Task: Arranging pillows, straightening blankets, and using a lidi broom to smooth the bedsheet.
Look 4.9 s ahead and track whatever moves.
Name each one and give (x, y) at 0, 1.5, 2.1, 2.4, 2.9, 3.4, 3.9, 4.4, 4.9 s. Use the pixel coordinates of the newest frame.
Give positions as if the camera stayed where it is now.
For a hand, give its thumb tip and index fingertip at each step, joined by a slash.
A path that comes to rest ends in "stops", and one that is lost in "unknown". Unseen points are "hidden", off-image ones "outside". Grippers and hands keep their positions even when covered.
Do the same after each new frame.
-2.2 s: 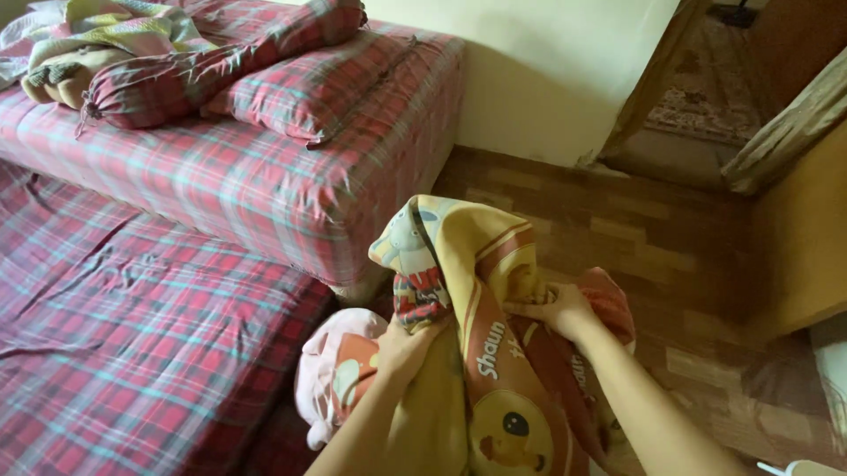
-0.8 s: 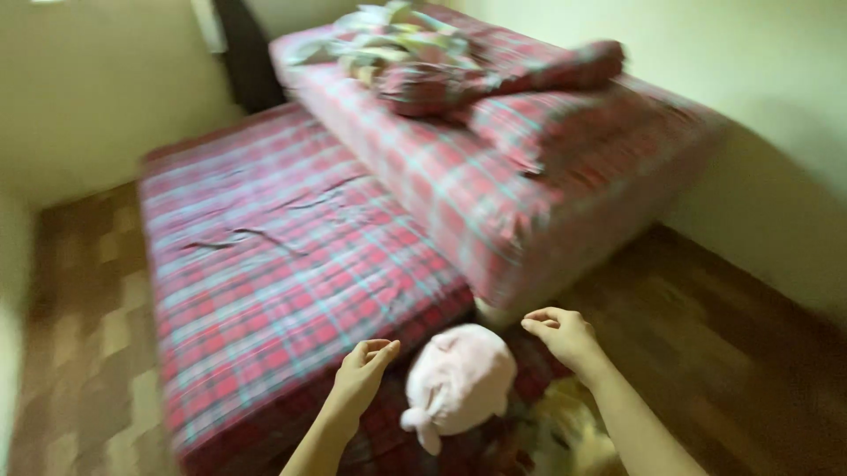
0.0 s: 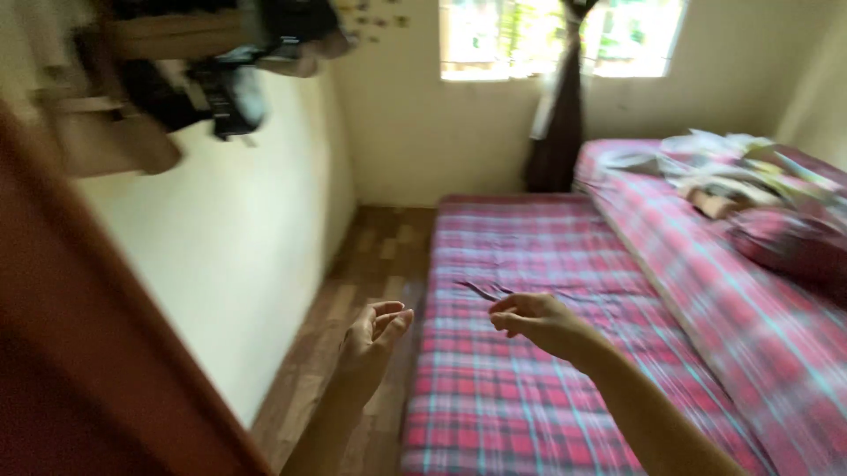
left hand: (407, 316)/(400, 310) outside outside outside outside outside outside outside outside
right hand: (495, 320)/(490, 319) outside outside outside outside outside outside outside outside

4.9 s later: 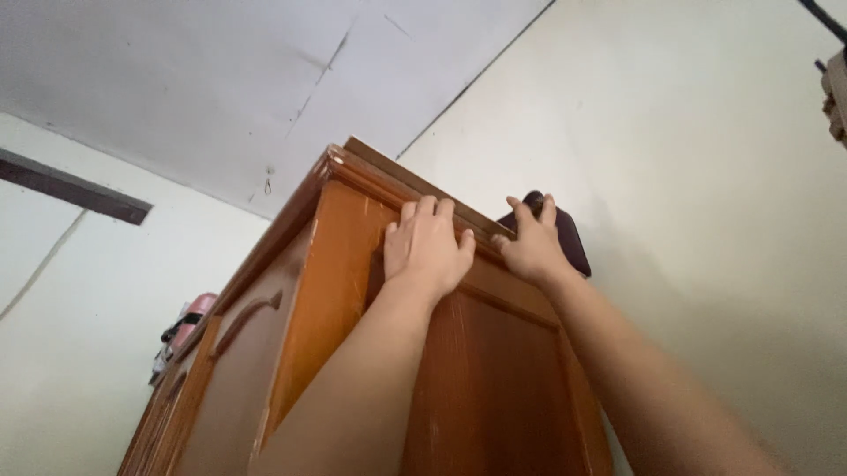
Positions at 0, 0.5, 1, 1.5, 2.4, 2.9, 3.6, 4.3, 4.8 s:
lidi stick broom: (522, 182) (521, 205) (520, 227) (487, 179) (515, 98) outside hidden hidden hidden
left hand: (467, 233)/(446, 207) (471, 221)/(448, 197) (468, 218)/(445, 196) (470, 214)/(448, 188) (581, 216)/(554, 184) outside unknown
right hand: (496, 239)/(516, 197) (522, 231)/(527, 200) (532, 232)/(543, 224) (536, 277)/(544, 264) (579, 216)/(559, 226) outside unknown

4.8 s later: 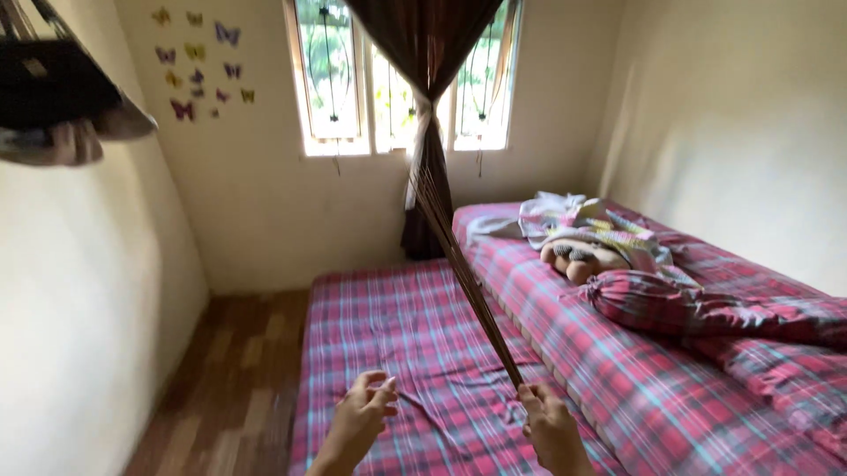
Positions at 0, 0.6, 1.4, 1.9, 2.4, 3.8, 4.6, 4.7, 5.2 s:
lidi stick broom: (474, 294) (488, 393) (510, 426) (486, 418) (501, 459) outside outside outside outside
left hand: (391, 383)/(392, 379) (363, 475)/outside outside outside outside outside outside outside outside
right hand: (524, 387)/(518, 397) outside outside/(519, 464) (484, 467)/(482, 451) outside outside outside outside outside

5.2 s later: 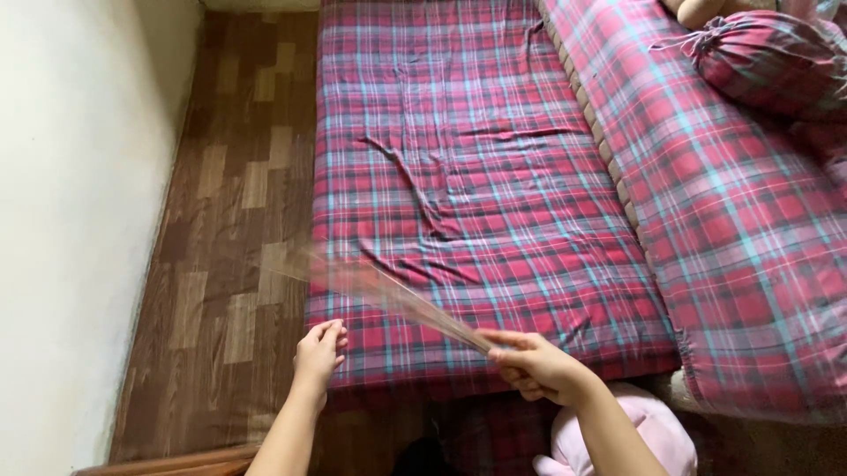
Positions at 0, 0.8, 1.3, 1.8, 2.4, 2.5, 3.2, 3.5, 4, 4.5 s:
lidi stick broom: (410, 307) (448, 330) (523, 298) (448, 347) (493, 295) (489, 318) (459, 347) (540, 323) (446, 364) (431, 353)
left hand: (337, 322)/(343, 322) (333, 354)/(338, 352) (338, 364)/(343, 362) (338, 370)/(341, 368) (343, 378)/(347, 376) (342, 377)/(346, 375) (347, 384)/(350, 384) (348, 384)/(351, 383) (352, 381)/(354, 381) (333, 392)/(337, 392)
right hand: (493, 354)/(475, 335) (528, 379)/(508, 364) (575, 351)/(574, 341) (511, 379)/(493, 359) (523, 354)/(518, 336) (521, 374)/(515, 360) (525, 397)/(518, 378) (554, 378)/(550, 365) (515, 390)/(499, 376) (484, 381)/(464, 361)

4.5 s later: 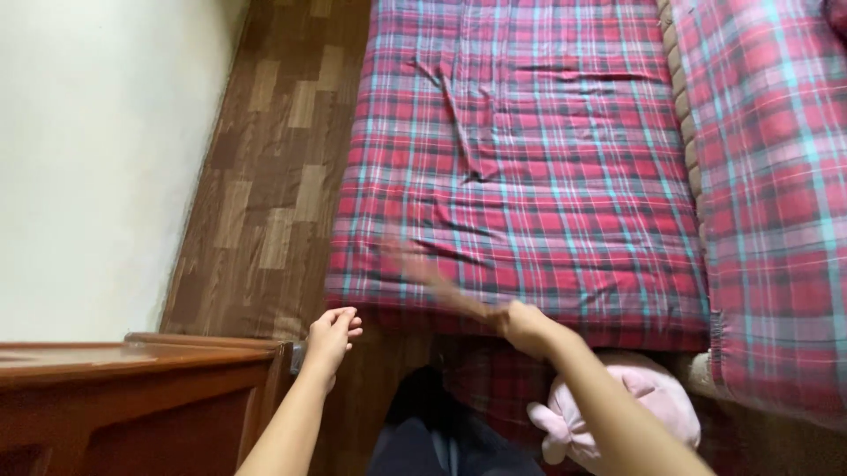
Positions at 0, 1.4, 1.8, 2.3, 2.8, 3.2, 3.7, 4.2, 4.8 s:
lidi stick broom: (447, 290) (652, 357) (621, 329) (551, 236) (475, 204) (520, 163) (500, 138) (513, 113) (500, 98)
left hand: (349, 310)/(354, 312) (380, 312)/(382, 313) (376, 315)/(379, 315) (351, 302)/(356, 302) (321, 251)/(327, 253) (272, 213)/(281, 217) (261, 199)/(271, 204) (262, 186)/(272, 191) (284, 124)/(294, 131)
right hand: (496, 324)/(480, 302) (616, 387)/(614, 370) (596, 367)/(593, 359) (588, 303)/(586, 285) (514, 245)/(503, 233) (500, 206)/(504, 200) (487, 180)/(491, 170) (501, 155)/(505, 148) (493, 141)/(500, 131)

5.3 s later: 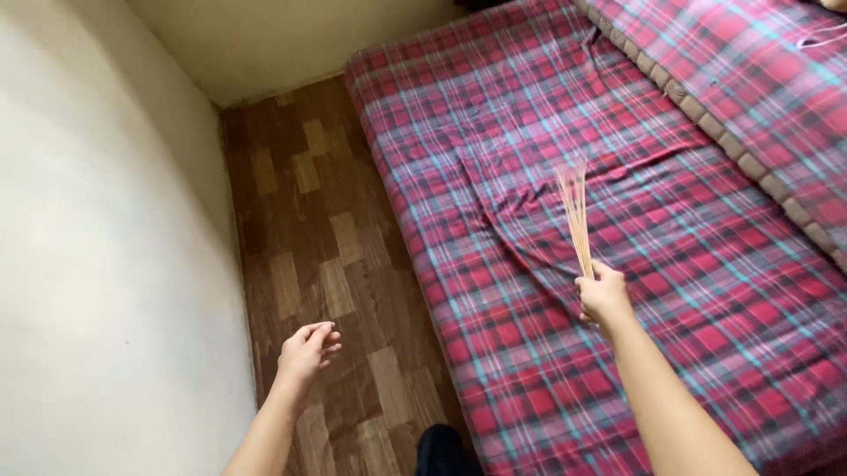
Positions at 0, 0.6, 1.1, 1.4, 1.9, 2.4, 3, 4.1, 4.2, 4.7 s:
lidi stick broom: (580, 235) (540, 220) (529, 197) (450, 178) (443, 139) (451, 117) (495, 152) (509, 118) (469, 88) (478, 91)
left hand: (326, 324)/(333, 326) (319, 290)/(326, 294) (302, 253)/(309, 257) (297, 224)/(305, 229) (322, 174)/(329, 178) (351, 112)/(359, 120) (359, 80)/(364, 89) (386, 53)/(390, 64) (387, 48)/(391, 59) (390, 37)/(394, 47)
right hand: (575, 279)/(572, 263) (543, 264)/(536, 252) (521, 236)/(517, 229) (484, 217)/(482, 205) (482, 175)/(478, 169) (473, 157)/(471, 156) (455, 166)/(470, 173) (470, 124)/(477, 134) (439, 101)/(451, 105) (448, 90)/(453, 107)

